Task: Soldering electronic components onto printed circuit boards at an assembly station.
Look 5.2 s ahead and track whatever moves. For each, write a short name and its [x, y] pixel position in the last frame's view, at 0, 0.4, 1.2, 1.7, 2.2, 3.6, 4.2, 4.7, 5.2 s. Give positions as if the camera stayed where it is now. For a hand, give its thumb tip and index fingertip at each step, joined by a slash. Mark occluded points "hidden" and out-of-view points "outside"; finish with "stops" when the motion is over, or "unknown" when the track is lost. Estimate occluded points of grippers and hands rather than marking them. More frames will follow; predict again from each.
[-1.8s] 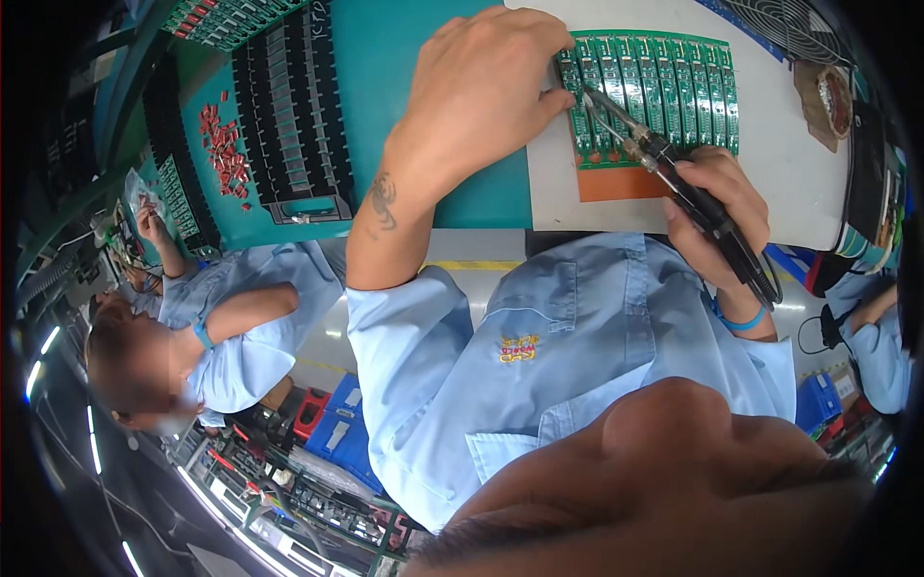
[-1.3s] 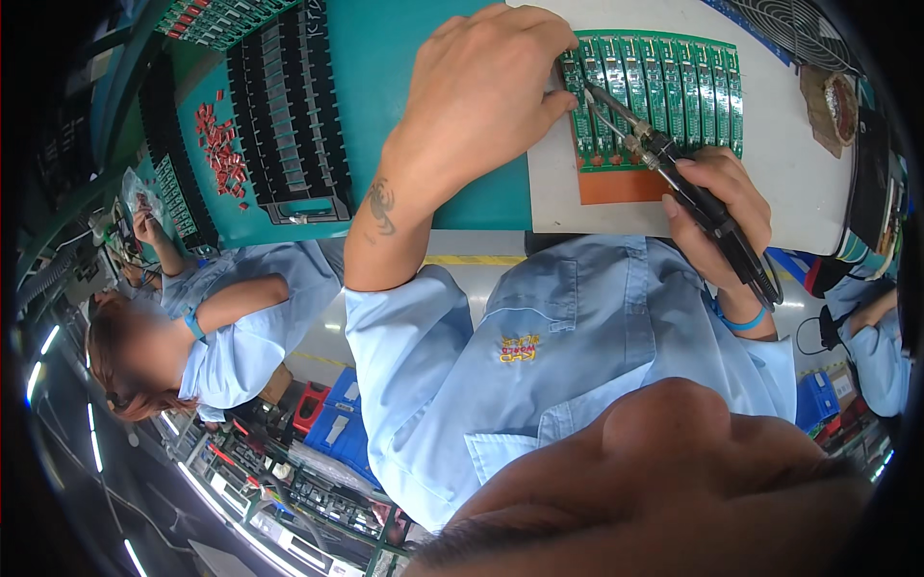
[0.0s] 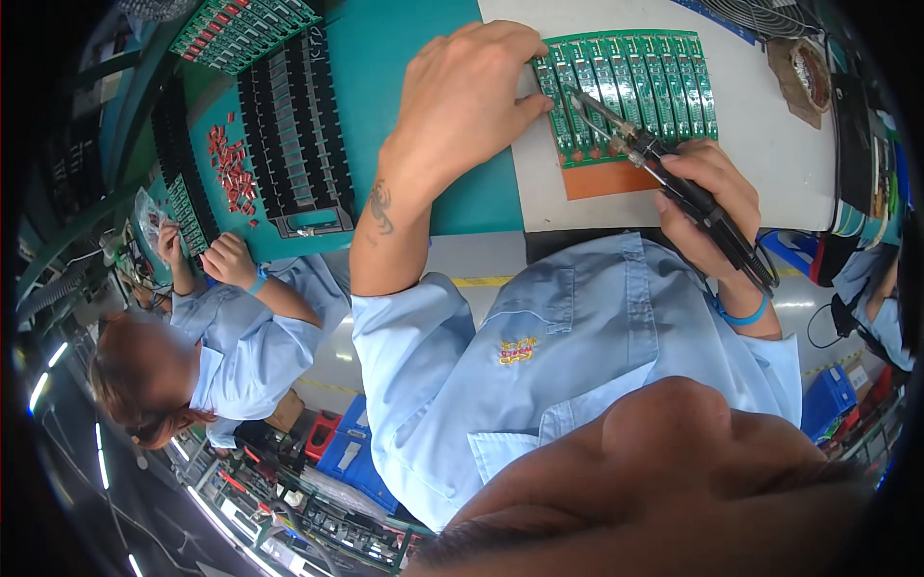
green circuit board panel: [628, 95] [631, 93] [638, 93] [609, 91] [599, 81] [606, 73] [611, 75] [605, 79] [618, 86]
black soldering iron: [679, 188] [670, 179] [681, 188] [792, 180] [809, 176] [799, 152] [807, 150] [803, 163] [681, 187]
left hand: [528, 89]/[530, 53] [543, 96]/[546, 48] [531, 100]/[539, 57] [510, 94]/[509, 25] [493, 50]/[499, 12] [509, 48]/[510, 33] [520, 75]/[526, 23] [518, 98]/[533, 34] [525, 83]/[548, 34]
right hand: [663, 198]/[659, 161] [660, 191]/[650, 150] [660, 195]/[656, 152] [764, 179]/[793, 153] [784, 152]/[815, 139] [780, 131]/[804, 119] [788, 135]/[812, 124] [786, 138]/[812, 126] [669, 200]/[672, 161]

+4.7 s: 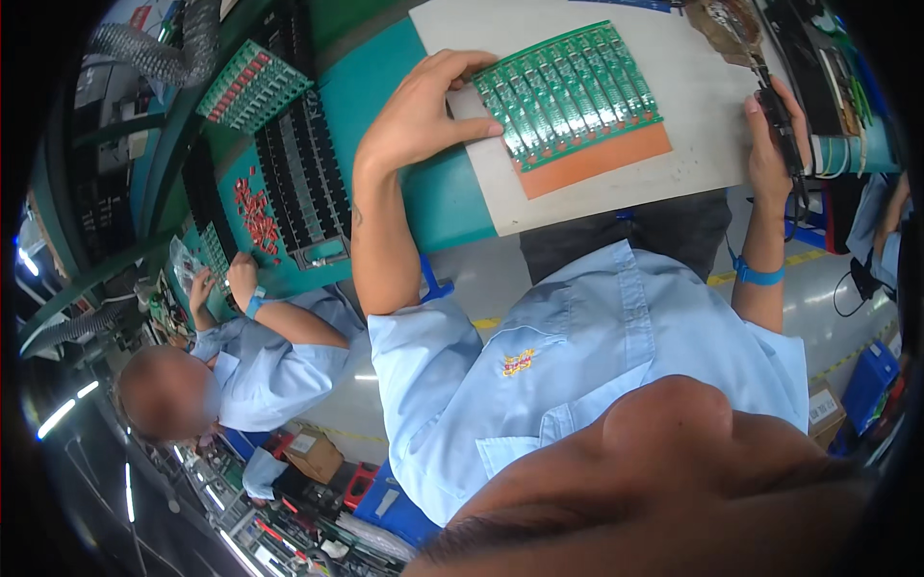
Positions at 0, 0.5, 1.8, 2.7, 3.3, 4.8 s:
green circuit board panel: [566, 94] [578, 97] [578, 101] [561, 89] [544, 86] [427, 141]
black soldering iron: [777, 121] [649, 170] [624, 161] [778, 110] [763, 106] [742, 102]
left hand: [492, 127]/[494, 67] [496, 113]/[508, 65] [504, 116]/[517, 72] [473, 111]/[475, 67] [489, 117]/[464, 106] [390, 81]/[395, 81]
right hand: [753, 103]/[773, 80] [644, 189]/[632, 145] [629, 174]/[609, 133] [750, 94]/[768, 70] [738, 91]/[753, 66] [716, 91]/[727, 62]

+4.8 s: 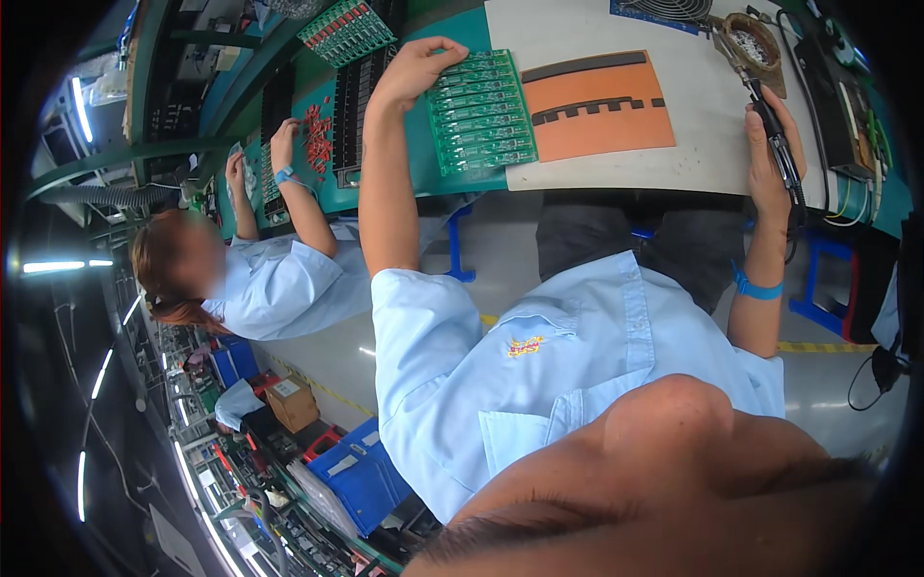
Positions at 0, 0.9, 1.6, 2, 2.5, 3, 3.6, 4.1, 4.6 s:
green circuit board panel: [479, 111] [561, 77] [570, 81] [567, 81] [555, 79] [551, 91] stops
black soldering iron: [770, 127] [783, 131] [704, 152] [717, 155] [722, 163] [698, 187] [690, 188] [690, 187] [721, 168]
orange fixture plate with black strips: [596, 105] [683, 127] [680, 124] [683, 121] stops
left hand: [458, 52]/[463, 54] [531, 23]/[525, 3] [586, 110]/[571, 16] [577, 129]/[569, 23] [580, 117]/[558, 21] [587, 126]/[583, 38] [588, 136]/[598, 59] [590, 140]/[611, 74] [591, 118]/[604, 94]
right hand: [746, 112]/[759, 88] [759, 114]/[773, 94] [681, 181]/[687, 133] [694, 178]/[701, 134] [705, 184]/[708, 149] [684, 206]/[685, 168] [677, 204]/[670, 164] [676, 203]/[668, 164] [715, 183]/[715, 143]

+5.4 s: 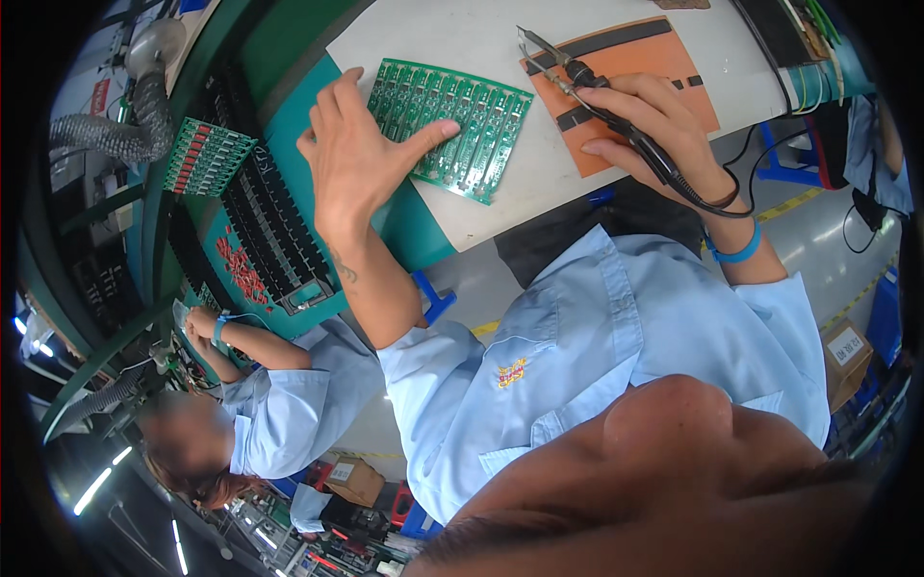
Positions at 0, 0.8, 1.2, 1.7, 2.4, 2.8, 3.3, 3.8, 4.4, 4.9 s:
green circuit board panel: [448, 127] [468, 84] [465, 97] [472, 110] [473, 110] [476, 114] stops
black soldering iron: [618, 123] [683, 108] [642, 178] [628, 184] [622, 188] [622, 186] [627, 187] [620, 181] [628, 180] [751, 73]
left hand: [445, 119]/[359, 72] [462, 114]/[409, 57] [463, 122]/[427, 70] [475, 141]/[440, 85] [477, 147]/[440, 85] unknown
right hand: [603, 147]/[589, 97] [654, 132]/[653, 84] [635, 204]/[617, 165] [628, 213]/[604, 178] [622, 215]/[596, 180] [624, 215]/[598, 179] [626, 212]/[601, 175] [619, 210]/[593, 176] [625, 206]/[602, 169] [703, 65]/[714, 24]

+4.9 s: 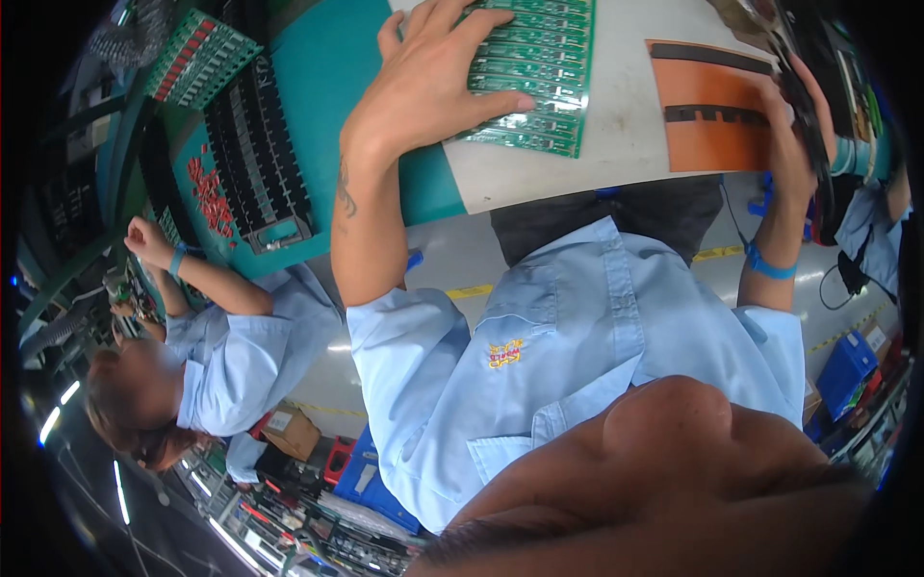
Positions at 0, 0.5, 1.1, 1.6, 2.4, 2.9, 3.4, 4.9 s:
green circuit board panel: [525, 71] [517, 82] [520, 83] [520, 84] [523, 87] [525, 89] [541, 100] [537, 112]
black soldering iron: [803, 115] [675, 180] [667, 174] [681, 177] [671, 171] [683, 171] [802, 139] [693, 185]
right hand: [760, 92]/[782, 62] [662, 206]/[651, 163] [657, 201]/[644, 158] [666, 201]/[655, 158] [658, 196]/[646, 152] [669, 192]/[663, 149] [751, 118]/[774, 82] [677, 208]/[673, 165]

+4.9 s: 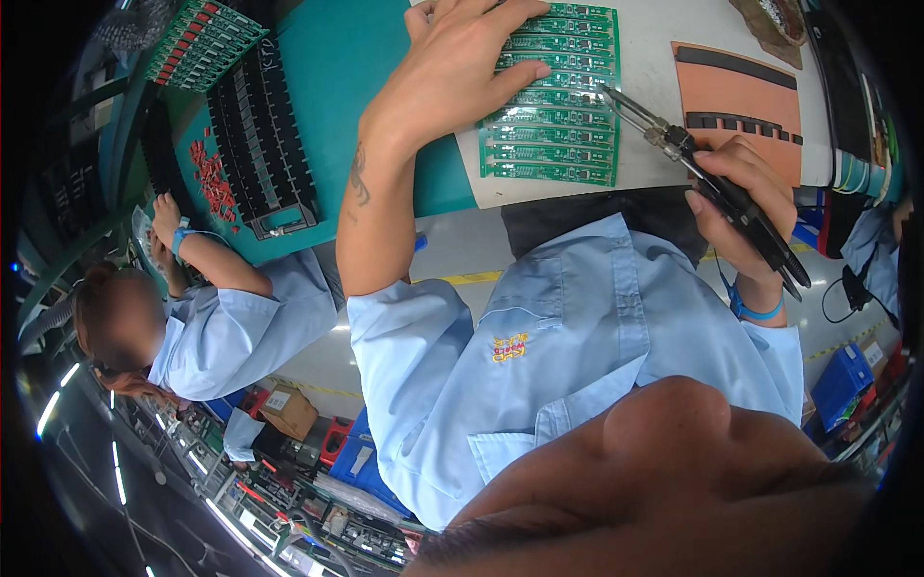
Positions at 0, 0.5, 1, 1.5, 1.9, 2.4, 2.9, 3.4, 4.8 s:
green circuit board panel: [552, 92] [557, 99] [555, 95] [547, 101] [563, 102] [559, 106] [575, 88] [589, 72] [577, 87]
black soldering iron: [710, 179] [708, 171] [707, 163] [772, 143] [801, 106] [775, 129] [774, 103] [781, 101] [762, 77]
left hand: [535, 68]/[551, 7] [540, 67]/[550, 19] [541, 66]/[551, 20] [543, 70]/[551, 27] [558, 64]/[557, 10] [555, 54]/[553, 10] [558, 29]/outside [573, 16]/outside [563, 13]/outside
right hand: [692, 204]/[690, 156] [691, 194]/[687, 150] [690, 189]/[686, 143] [751, 139]/[766, 102] [782, 112]/[802, 84] [753, 133]/[768, 98] [749, 106]/[762, 68] [758, 106]/[768, 69] [743, 69]/[752, 42]

